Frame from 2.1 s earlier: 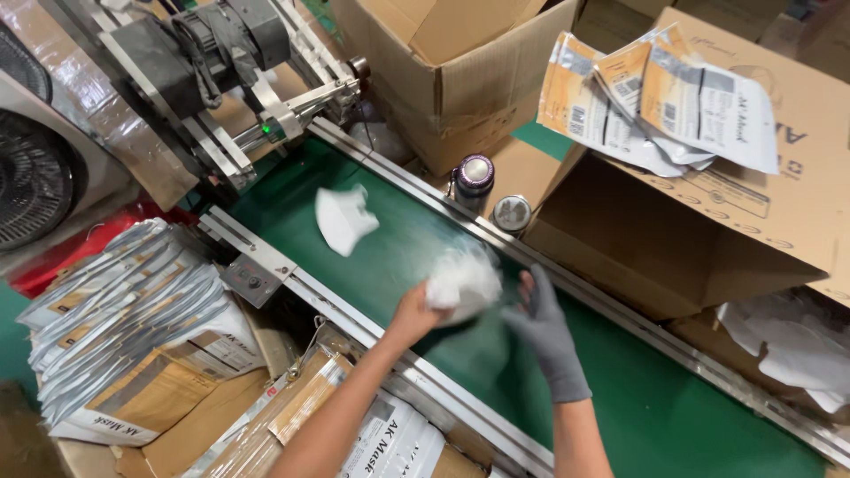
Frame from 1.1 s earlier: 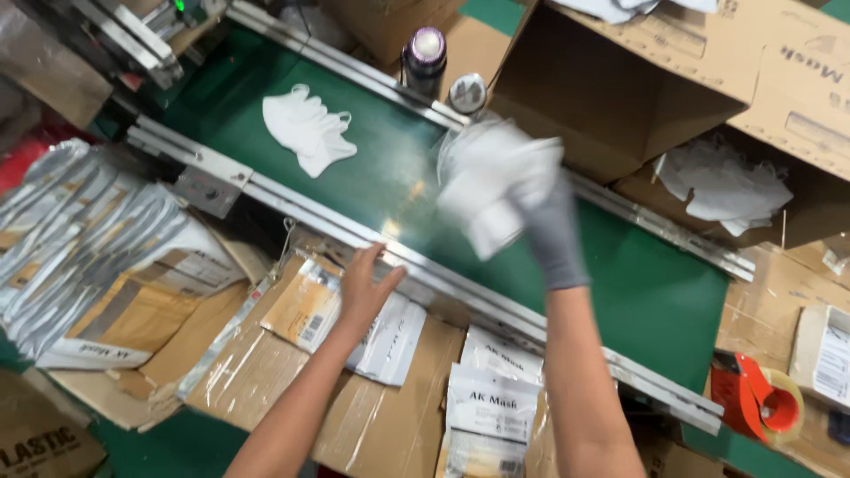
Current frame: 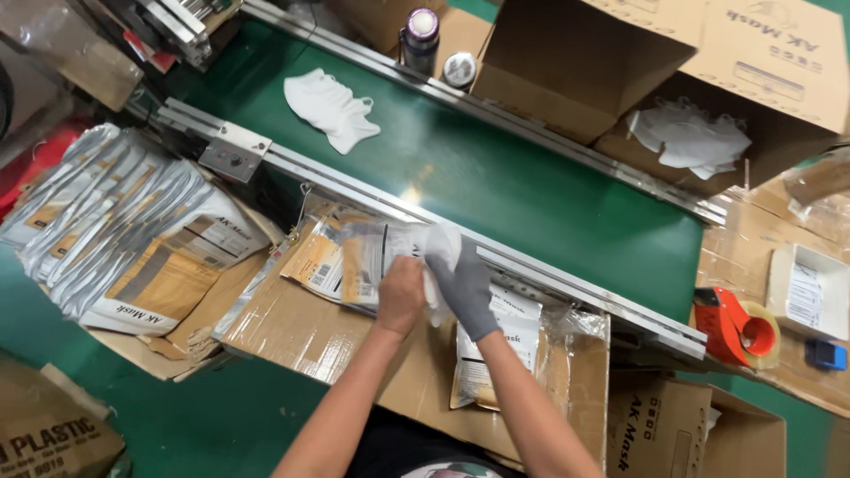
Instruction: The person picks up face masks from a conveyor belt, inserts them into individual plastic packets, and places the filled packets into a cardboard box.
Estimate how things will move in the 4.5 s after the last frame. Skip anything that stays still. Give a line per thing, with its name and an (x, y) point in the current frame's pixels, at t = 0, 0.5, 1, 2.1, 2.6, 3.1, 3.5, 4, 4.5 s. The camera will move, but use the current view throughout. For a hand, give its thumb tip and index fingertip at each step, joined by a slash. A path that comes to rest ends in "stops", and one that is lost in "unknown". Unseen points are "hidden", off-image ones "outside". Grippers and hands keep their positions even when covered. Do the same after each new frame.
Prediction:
stack of white face masks: hidden hidden hidden (739, 154) (744, 154) (580, 257) (584, 236) (562, 231) (562, 217)
white and orange mask packet: (385, 262) (430, 221) (461, 281) (479, 337) stops
left hand: (419, 268)/(420, 267) (440, 243)/(450, 240) (466, 275)/(468, 265) (464, 271)/(455, 268) unknown
right hand: (436, 262)/(454, 251) (451, 258)/(456, 234) (476, 290)/(471, 280) (713, 200)/(719, 204) (740, 153)/(758, 149) (606, 262)/(625, 231) (681, 164)/(697, 146) (753, 146)/(753, 148) (628, 199)/(623, 196)

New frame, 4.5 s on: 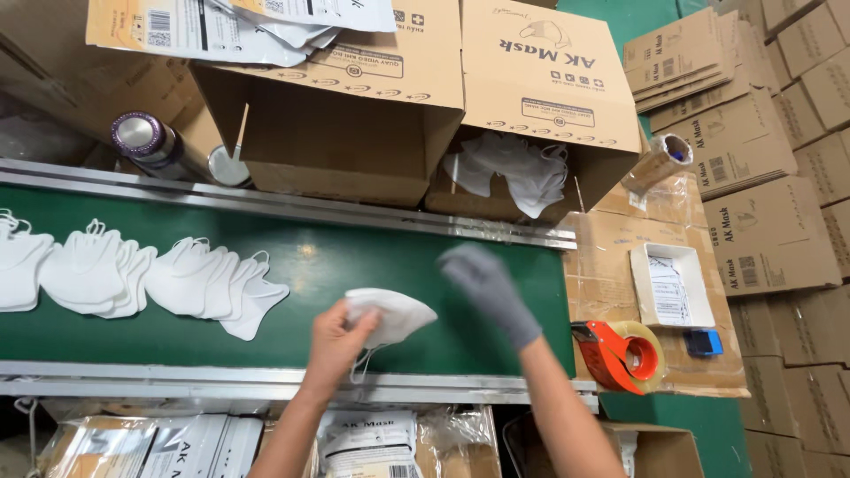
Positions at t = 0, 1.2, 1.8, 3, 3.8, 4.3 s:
stack of white face masks: (389, 316) (433, 339) (422, 381) outside (393, 351) (377, 276)
left hand: (385, 320)/(387, 309) (419, 328)/(418, 318) (402, 374)/(407, 356) (346, 469)/(370, 444) (364, 337)/(374, 331) (290, 328)/(304, 321)
right hand: (448, 273)/(444, 268) (543, 179)/(550, 177) (490, 387)/(481, 378) outside (499, 215)/(509, 182) (386, 294)/(389, 287)

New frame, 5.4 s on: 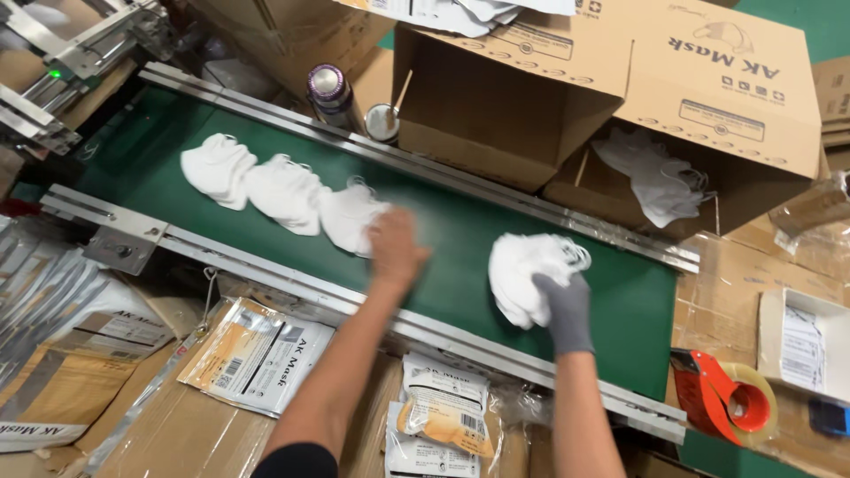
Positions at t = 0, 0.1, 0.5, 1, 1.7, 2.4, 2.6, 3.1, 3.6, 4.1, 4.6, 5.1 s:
stack of white face masks: (531, 276) (538, 287) (428, 245) (420, 264) (454, 237) (380, 326) (369, 334) (390, 338) (393, 333) (334, 351) (377, 425) hidden
white and orange mask packet: (255, 357) (255, 357) (255, 357) (255, 357) (255, 357) (287, 359) (283, 369) (293, 373) (287, 368) (294, 372) (324, 409) (410, 369)
left hand: (429, 249)/(407, 226) (390, 234)/(369, 222) (411, 267)/(400, 242) (397, 282)/(380, 256) (359, 318)/(346, 293) (328, 364)/(317, 361) (324, 359)/(321, 358) (331, 359)/(332, 356) (324, 352)/(318, 359) (330, 377)/(331, 372) (377, 376)/(373, 373) (407, 412)/(439, 405)
right hand: (536, 275)/(544, 261) (539, 279)/(548, 261) (453, 265)/(462, 229) (415, 293)/(429, 263) (448, 263)/(468, 233) (391, 335)/(391, 318) (379, 342)/(379, 328) (393, 349)/(398, 327) (396, 345)/(400, 328) (355, 367)/(351, 352) (378, 391)/(388, 369) (429, 396)/(433, 373)

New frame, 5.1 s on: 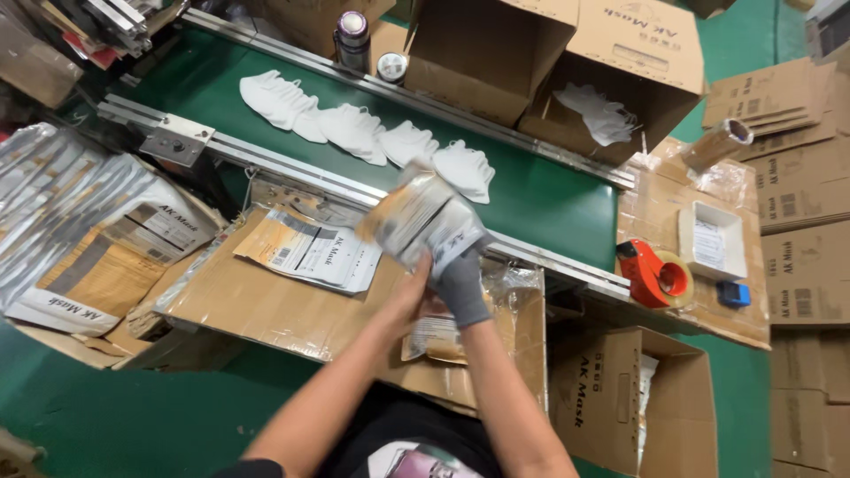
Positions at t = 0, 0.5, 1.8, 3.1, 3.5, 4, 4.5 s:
stack of white face masks: (464, 171) (464, 171) (484, 175) (435, 138) (393, 160) (378, 160) (394, 183)
white and orange mask packet: (422, 222) (421, 287) (446, 313) stops
left hand: (420, 253)/(440, 263) (420, 238)/(418, 237) (391, 176)/(388, 174) (415, 170)/(408, 165) (386, 177)/(375, 152) (385, 183)/(379, 150) (330, 266)/(326, 268)
right hand: (432, 258)/(436, 238) (439, 262)/(449, 251) (479, 182)/(493, 185) (451, 139)/(457, 129) (396, 175)/(398, 151) (382, 185)/(389, 148) (400, 190)/(409, 178)

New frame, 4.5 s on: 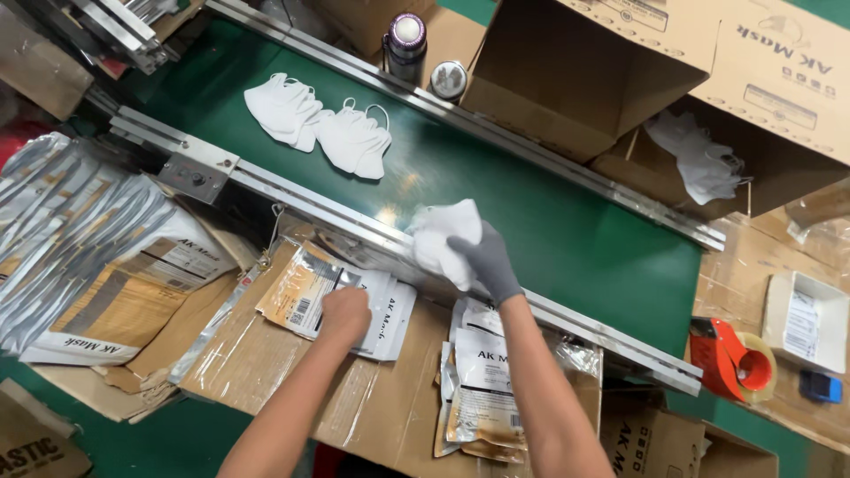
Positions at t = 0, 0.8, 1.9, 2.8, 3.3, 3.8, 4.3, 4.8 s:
stack of white face masks: (446, 240) (422, 297) (509, 359) hidden hidden hidden hidden hidden
white and orange mask packet: (337, 303) (369, 310) (542, 295) (481, 401) (416, 335) (491, 378) (487, 356) outside
pile of filled mask packets: (478, 352) (478, 352) (478, 352) (478, 352) (471, 346) (454, 371) (439, 388) outside
left hand: (362, 309)/(358, 310) (392, 307)/(392, 301) (511, 360)/(499, 350) (494, 349)/(490, 341) (420, 280)/(416, 282) (503, 417)/(503, 348) (486, 440)/(482, 370) (445, 320)/(445, 314)
right hand: (452, 243)/(464, 225) (436, 294)/(452, 277) (525, 341)/(519, 322) (498, 373)/(505, 368) (473, 420)/(469, 408) (521, 358)/(524, 345) (493, 368)/(493, 360) outside

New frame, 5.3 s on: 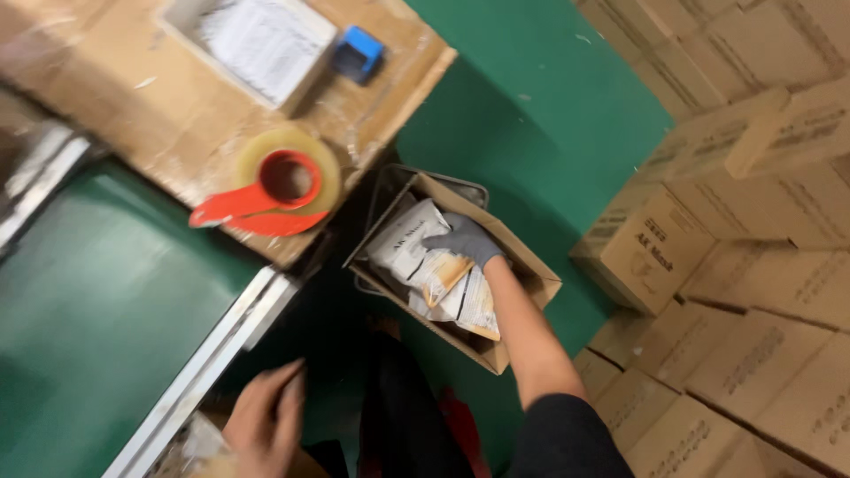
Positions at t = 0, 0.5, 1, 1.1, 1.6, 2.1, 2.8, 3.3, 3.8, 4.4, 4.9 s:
stack of white face masks: outside outside outside outside outside outside outside outside (18, 342) outside outside
white and orange mask packet: (422, 252) (459, 214) (451, 253) (460, 249) (450, 255) (444, 253) hidden hidden hidden hidden hidden
pile of filled mask packets: (436, 268) (474, 224) (458, 245) (465, 244) (455, 257) (455, 261) (455, 261) (455, 261) (455, 261) hidden hidden
left hand: (300, 389)/(299, 372) (456, 255)/(466, 224) (445, 292)/(443, 274) (449, 299)/(449, 280) (421, 256)/(416, 225) (317, 335)/(315, 310) outside outside outside outside outside
right hand: (426, 248)/(437, 221) (494, 280)/(497, 259) (438, 287)/(441, 285) (447, 282)/(453, 281) (446, 230)/(454, 205) (462, 313)/(468, 294) outside (79, 323)/(125, 294) outside outside outside

